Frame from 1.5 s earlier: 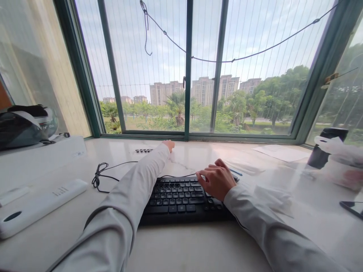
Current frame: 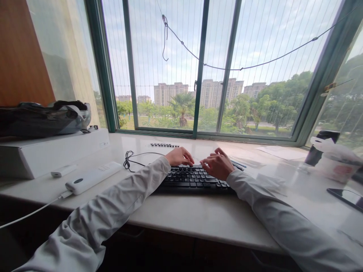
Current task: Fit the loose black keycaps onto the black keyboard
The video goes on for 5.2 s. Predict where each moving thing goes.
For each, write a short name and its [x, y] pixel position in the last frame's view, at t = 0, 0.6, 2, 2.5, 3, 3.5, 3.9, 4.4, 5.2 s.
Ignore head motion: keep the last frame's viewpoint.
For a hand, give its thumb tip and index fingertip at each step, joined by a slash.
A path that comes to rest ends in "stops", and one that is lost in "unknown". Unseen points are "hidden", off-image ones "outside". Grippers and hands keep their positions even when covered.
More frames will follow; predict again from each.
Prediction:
left hand: [195, 165]/[195, 164] [196, 169]/[195, 166] [194, 171]/[195, 168] [194, 171]/[195, 168] [194, 171]/[195, 168] [192, 171]/[193, 169] [193, 170]/[191, 172] [193, 169]/[182, 168] [195, 171]/[185, 172]
right hand: [202, 162]/[205, 167] [199, 166]/[202, 170] [198, 170]/[196, 171] [198, 169]/[196, 171] [198, 171]/[196, 172] [197, 170]/[202, 176] stops

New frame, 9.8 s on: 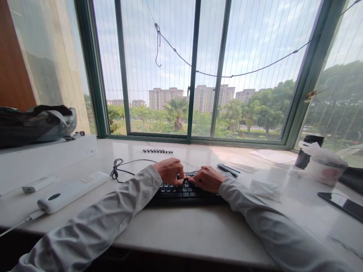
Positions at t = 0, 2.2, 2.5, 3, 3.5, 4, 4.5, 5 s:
black keycap: [172, 153] hidden hidden hidden [180, 149] [174, 160] [177, 169] [179, 178]
right hand: [190, 181]/[197, 185] [195, 173]/[199, 178] [195, 173]/[198, 178] [195, 172]/[198, 177] [194, 172]/[199, 178] [192, 173]/[198, 179] [191, 174]/[198, 181] [190, 176]/[198, 183]

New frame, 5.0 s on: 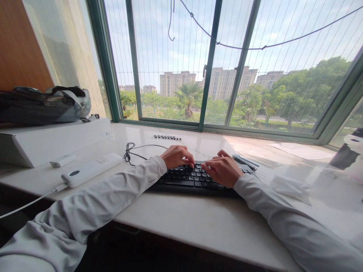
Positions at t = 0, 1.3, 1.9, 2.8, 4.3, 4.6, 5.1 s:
left hand: [194, 166]/[194, 165] [193, 168]/[194, 170] [193, 167]/[193, 167] [185, 152]/[185, 153] [186, 138]/[186, 137] [190, 130]/[189, 132] [179, 146]/[183, 140]
right hand: [204, 166]/[211, 173] [202, 168]/[199, 169] [198, 169]/[203, 177] [196, 169]/[193, 166] [210, 163]/[212, 168] stops

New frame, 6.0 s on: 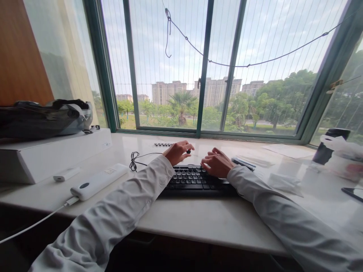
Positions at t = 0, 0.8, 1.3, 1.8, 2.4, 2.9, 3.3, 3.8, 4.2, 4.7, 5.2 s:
black keycap: [188, 152] [197, 157] [198, 158] [198, 157] [196, 167] [197, 168] [197, 168] [196, 169] [197, 170] [196, 173] hidden
left hand: [191, 156]/[194, 151] [200, 165]/[201, 155] [202, 164]/[200, 156] [198, 161]/[199, 156] [194, 169]/[195, 168] [194, 170]/[196, 168] [193, 170]/[195, 168] [191, 170]/[196, 169] [192, 171]/[195, 170] [195, 171]/[192, 174] [191, 164]/[193, 165]
right hand: [202, 162]/[205, 166] [201, 160]/[200, 156] [201, 161]/[199, 156] [201, 160]/[200, 156] [200, 165]/[199, 166] [200, 166]/[200, 168] [200, 166]/[200, 169] [199, 169]/[198, 171] [199, 171]/[202, 175] [199, 173]/[204, 176] [200, 169]/[202, 172]

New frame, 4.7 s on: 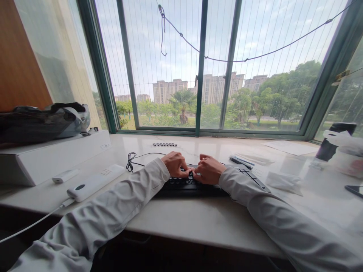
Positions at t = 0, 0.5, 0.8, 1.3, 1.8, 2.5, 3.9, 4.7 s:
left hand: [190, 171]/[188, 174] [186, 164]/[189, 165] [183, 159]/[182, 160] [182, 157]/[179, 158] [182, 159]/[178, 160] [181, 157]/[178, 159] [178, 146]/[178, 145] [180, 144]/[180, 145]
right hand: [194, 173]/[200, 176] [195, 169]/[198, 172] [194, 170]/[199, 174] [194, 170]/[199, 175] [194, 172]/[195, 175] [195, 170]/[200, 174] [199, 168]/[202, 171] [199, 167]/[202, 170]

